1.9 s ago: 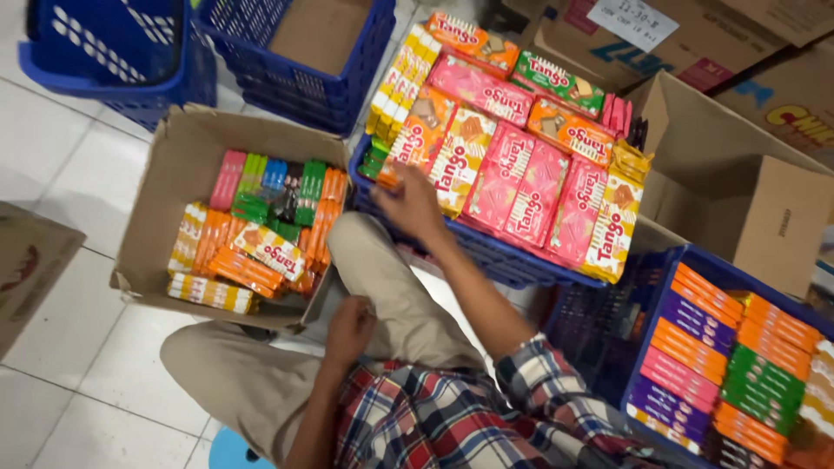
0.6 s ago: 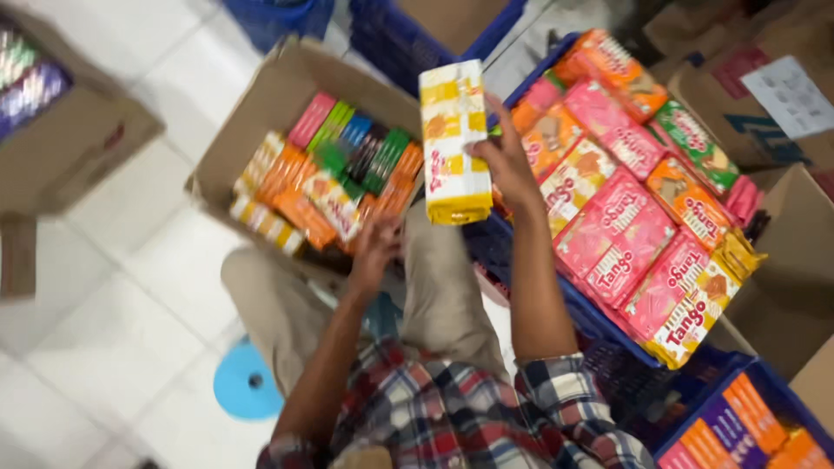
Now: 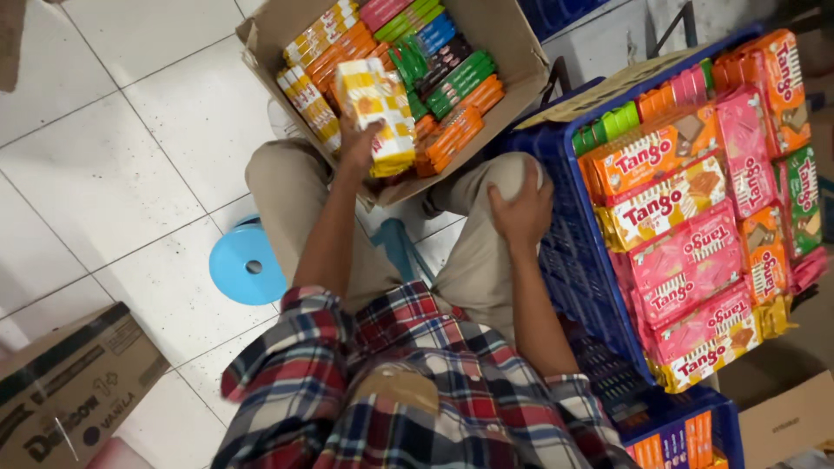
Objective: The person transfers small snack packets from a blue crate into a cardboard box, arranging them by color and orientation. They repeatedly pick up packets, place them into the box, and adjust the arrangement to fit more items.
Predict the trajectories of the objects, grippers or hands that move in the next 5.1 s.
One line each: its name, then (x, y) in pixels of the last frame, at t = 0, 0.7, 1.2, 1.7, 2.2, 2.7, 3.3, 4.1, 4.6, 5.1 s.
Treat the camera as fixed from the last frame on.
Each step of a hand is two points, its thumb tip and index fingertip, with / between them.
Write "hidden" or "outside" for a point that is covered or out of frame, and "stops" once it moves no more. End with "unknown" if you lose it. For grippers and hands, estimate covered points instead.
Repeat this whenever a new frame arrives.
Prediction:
yellow-and-white Tango wafer stack: (377, 115) (334, 116) stops
orange Tango wafer stack: (652, 151) (652, 151) (652, 151) (652, 151) (652, 151) (652, 151) (681, 146) (656, 131) (466, 191) (399, 117)
teal plastic stool: (399, 248) (399, 248) (395, 253) (415, 247) (405, 271) (417, 255) stops
left hand: (390, 114)/(357, 105) (421, 189)/(417, 180) (424, 301)/(417, 297) (461, 266)/(456, 262) (438, 256)/(436, 245) (434, 267)/(435, 259) (424, 253)/(423, 245) (432, 247)/(432, 243) (479, 209)/(445, 171) (412, 153)/(382, 114)
right hand: (491, 186)/(530, 158) (493, 181)/(529, 159) (476, 177)/(507, 156) (492, 182)/(504, 174) (486, 219)/(499, 196) (594, 170)/(607, 143) (591, 157)/(607, 140) (685, 123)/(722, 104) (446, 225)/(484, 182) (487, 221)/(512, 182)

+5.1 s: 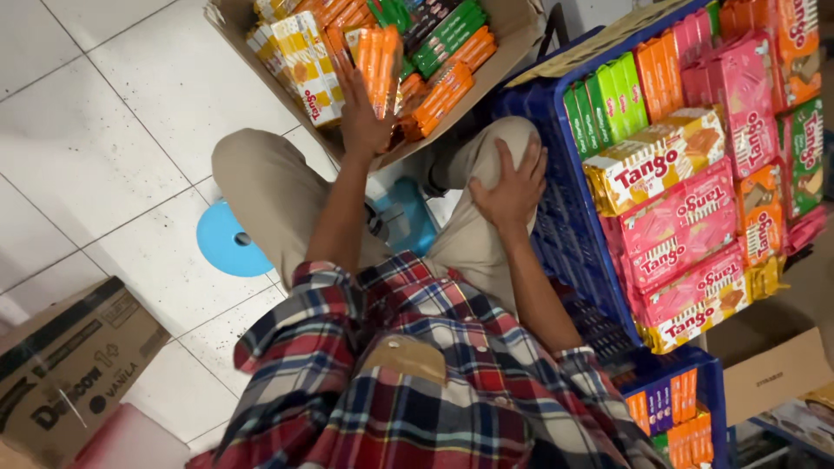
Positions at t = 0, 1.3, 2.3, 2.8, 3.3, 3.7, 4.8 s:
orange Tango wafer stack: (377, 72) (385, 118) stops
yellow-and-white Tango wafer stack: (654, 160) (654, 160) (675, 140) (496, 140) (336, 12) (281, 2) outside
left hand: (393, 112)/(358, 69) (411, 209)/(408, 190) (407, 201)/(408, 187) (507, 189)/(463, 123) (354, 36)/(303, 25) outside (482, 215)/(487, 186)
right hand: (472, 182)/(498, 139) (585, 190)/(629, 147) (683, 121)/(726, 119) (508, 157)/(519, 112) (470, 153)/(489, 116) (472, 143)/(492, 111) (489, 159)/(502, 138)

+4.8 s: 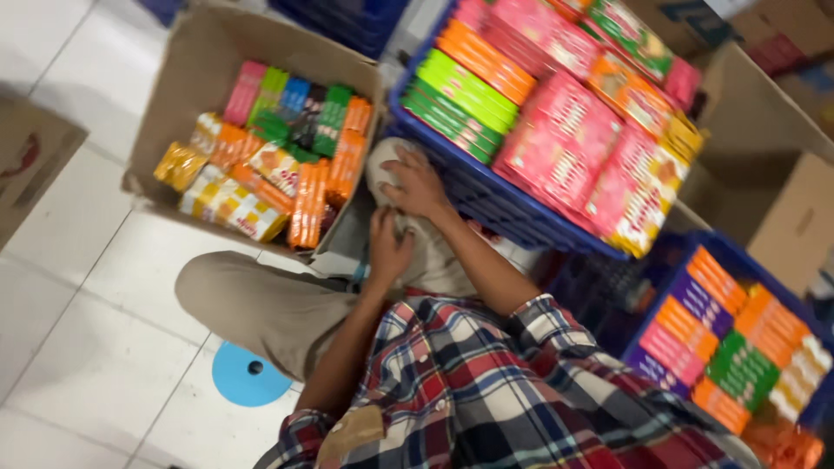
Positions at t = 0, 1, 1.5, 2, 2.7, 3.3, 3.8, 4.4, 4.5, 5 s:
pink Tango wafer stack: (543, 130) (534, 113) (465, 132) (300, 177) (256, 161) (252, 172) stops
green Tango wafer packets: (272, 128) (272, 128) (272, 128) (272, 128) (272, 128) (272, 128) (272, 128) (269, 119) (271, 120) (269, 81)
left hand: (410, 231)/(398, 207) (432, 251)/(433, 226) (417, 224)/(407, 202) (317, 197)/(280, 191) (282, 162)/(233, 158) (309, 213)/(290, 201) (279, 169)/(265, 153) (269, 166)/(251, 152) (269, 165)/(251, 152) (258, 152)/(240, 140)
right hand: (383, 187)/(382, 166) (483, 131)/(527, 102) (476, 174)/(491, 123) (370, 196)/(372, 149) (350, 176)/(358, 138) (334, 182)/(351, 154) (283, 154)/(285, 126) (279, 147)/(287, 127) (286, 157)/(279, 127) (264, 90)/(268, 83)

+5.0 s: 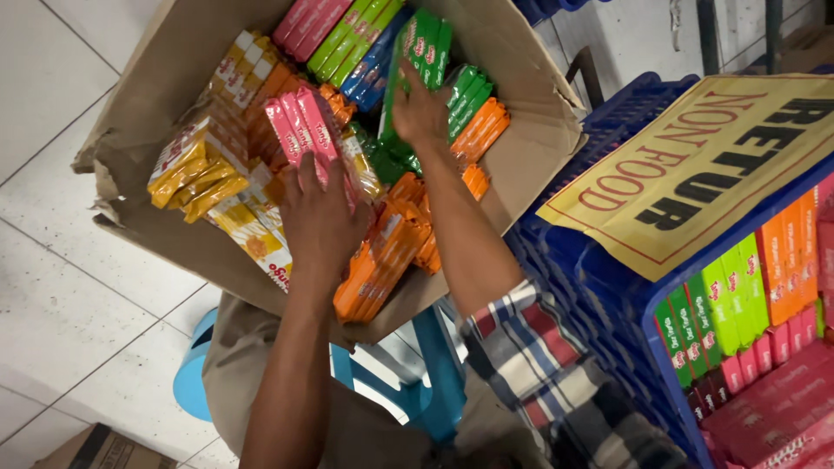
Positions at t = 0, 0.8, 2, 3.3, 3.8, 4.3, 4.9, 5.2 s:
yellow-and-white Tango wafer stack: (199, 167) (199, 167) (199, 167) (199, 167) (199, 167) (220, 155) (331, 138) (379, 103)
pink Tango wafer stack: (306, 133) (306, 133) (382, 96) (402, 51) (401, 54) (409, 46) stops
green Tango wafer packets: (417, 68) (435, 73) stops
left hand: (360, 198)/(336, 162) (360, 203)/(332, 163) (393, 171)/(340, 108) (365, 202)/(332, 168) (282, 180)/(204, 124) (228, 192)/(183, 139) (342, 198)/(346, 188) (339, 215)/(291, 155)
right hand: (401, 77)/(406, 55) (412, 86)/(423, 66) (398, 72)/(406, 51) (402, 107)/(335, 64) (365, 118)/(342, 67) (365, 270)/(349, 222) (333, 133)/(354, 86) (387, 91)/(417, 52)

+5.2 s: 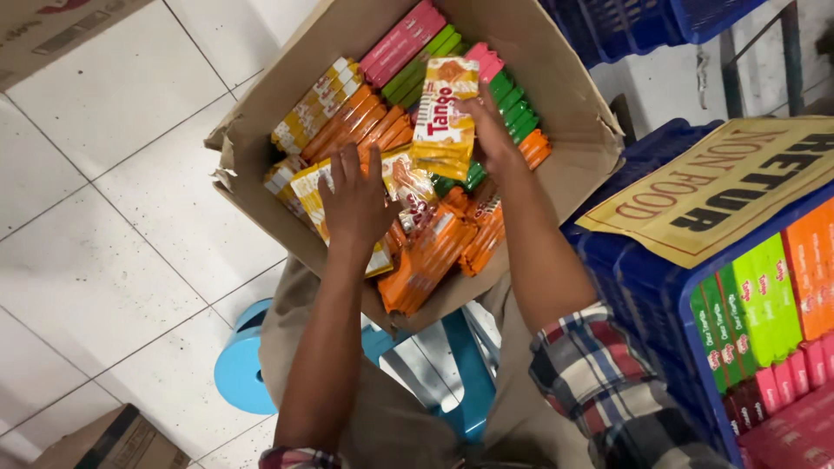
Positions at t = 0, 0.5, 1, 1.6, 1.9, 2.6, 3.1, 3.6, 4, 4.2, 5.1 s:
yellow-and-white Tango wafer stack: (319, 206) (319, 206) (319, 206) (319, 206) (319, 206) (319, 206) (319, 206) (319, 206) (319, 206) (319, 206) (353, 235)
yellow-and-white Tango wafer stack: (446, 117) (433, 65) (421, 60) (436, 45) (441, 52) (438, 49) (425, 63) (433, 60) (437, 60) (439, 63) (440, 55)
left hand: (403, 204)/(373, 148) (384, 208)/(361, 168) (382, 209)/(358, 169) (390, 206)/(367, 162) (386, 206)/(364, 163) (373, 195)/(339, 163) (378, 198)/(344, 165) (379, 195)/(344, 163) (378, 194)/(345, 164) (380, 194)/(347, 161) (372, 206)/(302, 171)
right hand: (459, 103)/(481, 80) (420, 56)/(435, 37) (415, 41)/(420, 36) (406, 51)/(425, 35) (403, 66)/(426, 52) (398, 68)/(414, 53) (409, 51)/(426, 31) (414, 50)/(422, 53) (408, 59)/(424, 70) (405, 63)/(420, 69) (424, 228)/(419, 188)

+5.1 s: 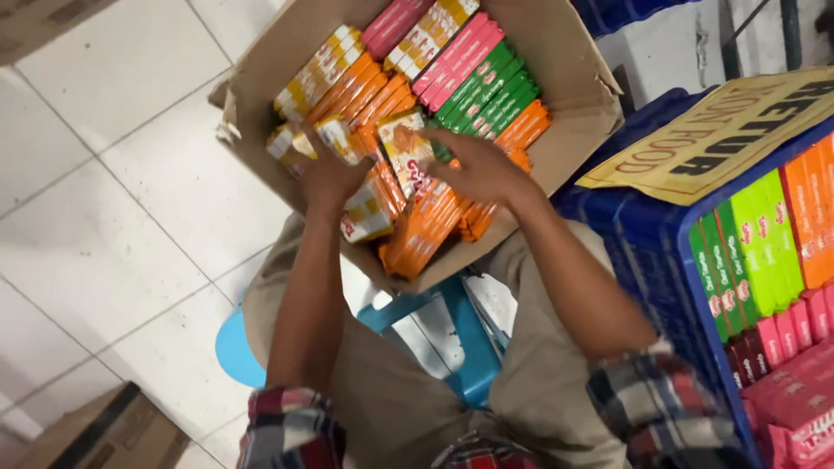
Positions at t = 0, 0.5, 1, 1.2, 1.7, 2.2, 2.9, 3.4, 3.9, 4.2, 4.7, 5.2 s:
yellow-and-white Tango wafer stack: (352, 182) (373, 157) (395, 18) outside outside (409, 32) stops
orange Tango wafer stack: (425, 228) (425, 228) (425, 228) (425, 228) (425, 228) (425, 228) (431, 211) (467, 115) outside outside (385, 4) hidden
left hand: (371, 160)/(302, 125) (372, 141)/(303, 88) (396, 154)/(362, 121) (404, 154)/(374, 127) (384, 155)/(353, 125) (379, 165)/(350, 134) (465, 219)/(426, 166) (465, 151)/(439, 114) (406, 160)/(377, 139) (414, 169)/(389, 142) (422, 187)/(402, 152) (405, 193)/(381, 167)
right hand: (421, 168)/(417, 132) (377, 181)/(384, 91) (406, 10)/outside outside (375, 19)/outside (422, 121)/(433, 106) (457, 230)/(471, 206) (446, 146)/(461, 123) outside/(435, 0) outside (473, 119)/(486, 111) (461, 189)/(489, 164)

